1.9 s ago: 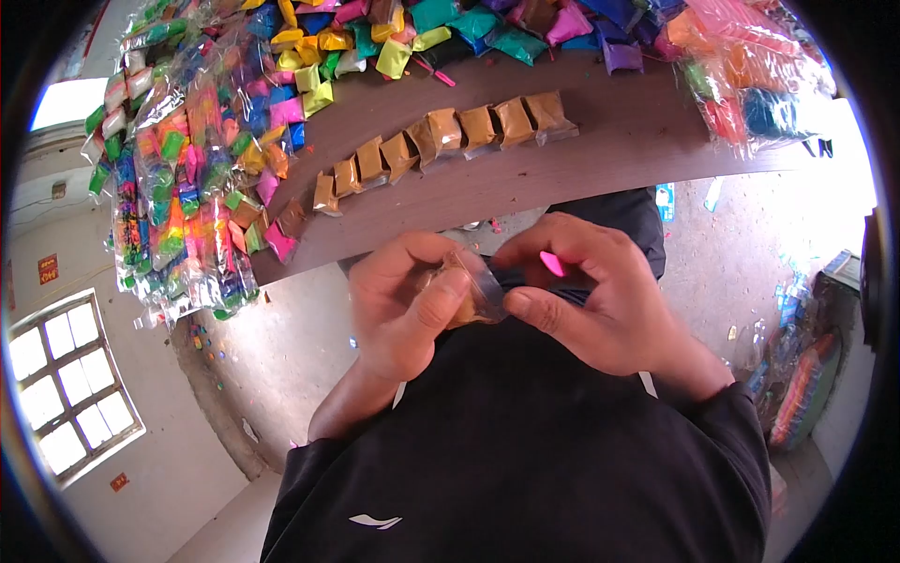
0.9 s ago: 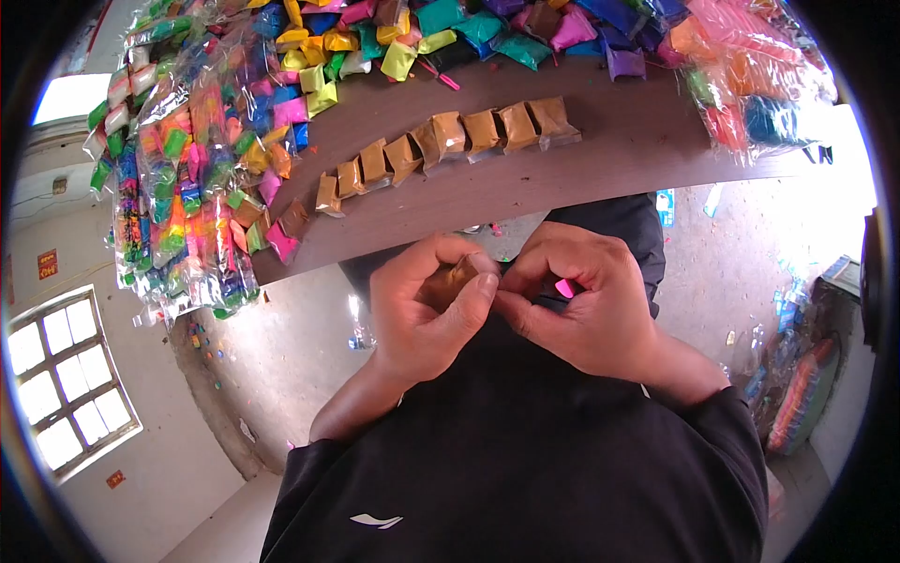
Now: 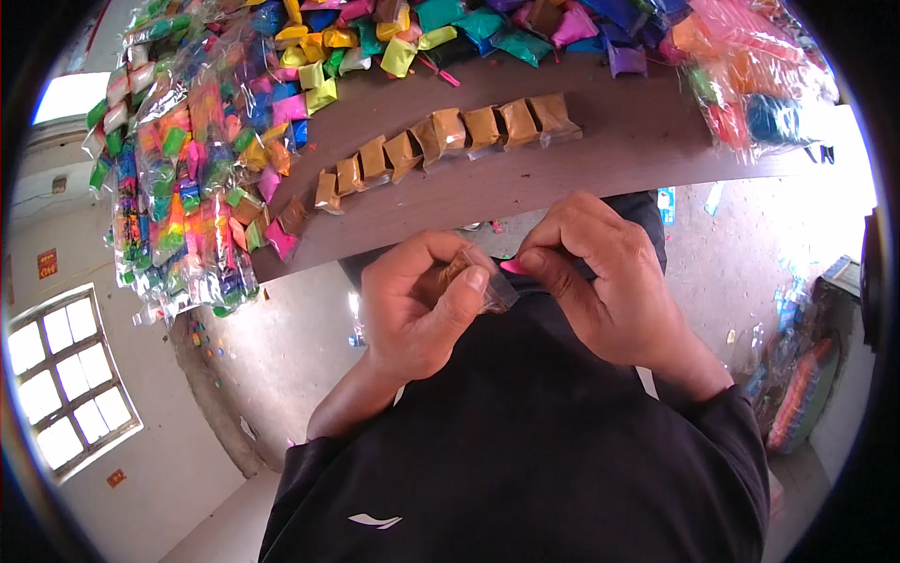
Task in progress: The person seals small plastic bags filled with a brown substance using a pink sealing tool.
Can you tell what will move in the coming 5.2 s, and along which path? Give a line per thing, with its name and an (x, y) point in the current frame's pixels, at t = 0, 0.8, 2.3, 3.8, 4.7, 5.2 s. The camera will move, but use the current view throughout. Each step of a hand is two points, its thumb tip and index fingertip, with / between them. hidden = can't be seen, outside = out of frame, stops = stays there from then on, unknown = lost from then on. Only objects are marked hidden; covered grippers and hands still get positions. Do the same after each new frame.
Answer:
small bag of brown clay: (478, 284) (483, 300) (486, 298) stops
left hand: (477, 273)/(481, 265) (475, 272)/(484, 267) (454, 270)/(477, 261) (453, 274)/(480, 263) (467, 272)/(487, 260) (462, 272)/(489, 258)
right hand: (535, 262)/(543, 256) (518, 294)/(518, 270) (524, 291)/(528, 270) (530, 285)/(533, 267) (522, 286)/(528, 268) (539, 290)/(544, 270)

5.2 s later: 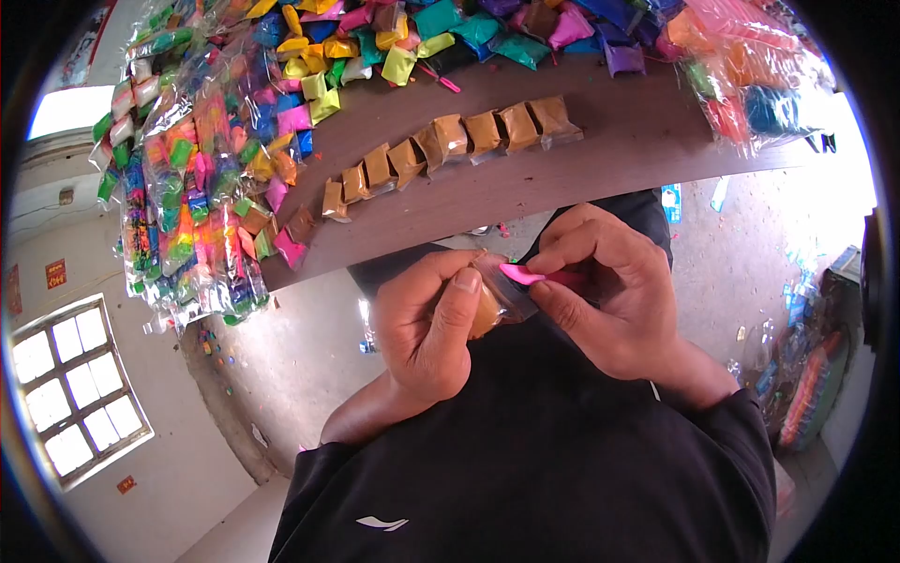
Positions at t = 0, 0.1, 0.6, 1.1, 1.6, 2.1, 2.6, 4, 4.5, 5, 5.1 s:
small bag of brown clay: (494, 300) (493, 300) (494, 301) (499, 286) (487, 278) (483, 268) (487, 261) (481, 254) (456, 266) (463, 281) (458, 277)
pink plastic tool: (530, 277) (530, 278) (525, 282) (499, 264) (500, 262) (496, 258) (555, 216) (568, 246) (492, 275) (464, 274) (483, 216)
left hand: (463, 275)/(490, 261) (463, 275)/(490, 261) (469, 277)/(492, 263) (479, 265)/(488, 237) (484, 256)/(483, 222) (481, 256)/(476, 224) (484, 269)/(483, 223) (438, 233)/(469, 213) (420, 199)/(458, 224) (426, 212)/(461, 227) (428, 216)/(461, 229)
right hand: (540, 291)/(545, 271) (539, 291)/(543, 271) (539, 294)/(539, 274) (524, 280)/(525, 267) (517, 278)/(531, 276) (511, 275)/(523, 272) (516, 234)/(529, 233) (505, 284)/(511, 253) (504, 277)/(504, 273) (482, 273)/(489, 269) (504, 229)/(512, 221)

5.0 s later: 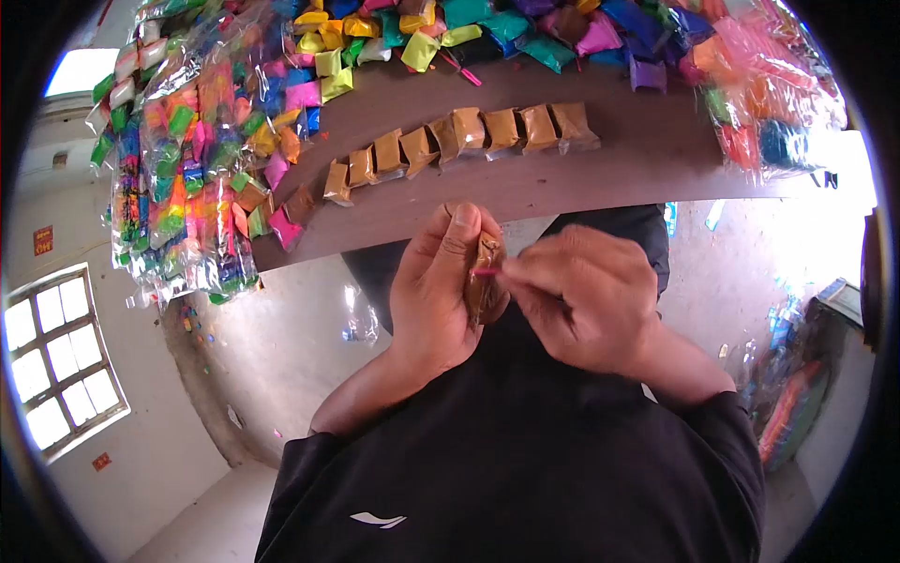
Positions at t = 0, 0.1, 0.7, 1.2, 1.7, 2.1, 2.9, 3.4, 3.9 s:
small bag of brown clay: (484, 279) (480, 274) (468, 258) (467, 284) (478, 282) (479, 277) (505, 285) (527, 287) (542, 308)
pink plastic tool: (491, 272) (514, 215) (488, 273) (490, 256) (490, 275) (503, 225) (531, 267) (583, 248) (586, 251)
left hand: (452, 203)/(487, 223) (454, 208)/(487, 225) (443, 198)/(506, 209) (464, 223)/(502, 238) (451, 220)/(489, 236) (451, 220)/(483, 234) (481, 240)/(489, 235) (512, 284)/(508, 234) (504, 285)/(509, 250)
right hand: (508, 273)/(518, 269) (532, 230)/(544, 223) (517, 282)/(521, 274) (517, 260)/(522, 253) (520, 279)/(524, 272) (535, 239)/(534, 229) (533, 263)/(525, 253) (552, 248)/(556, 241) (556, 259)/(556, 254)

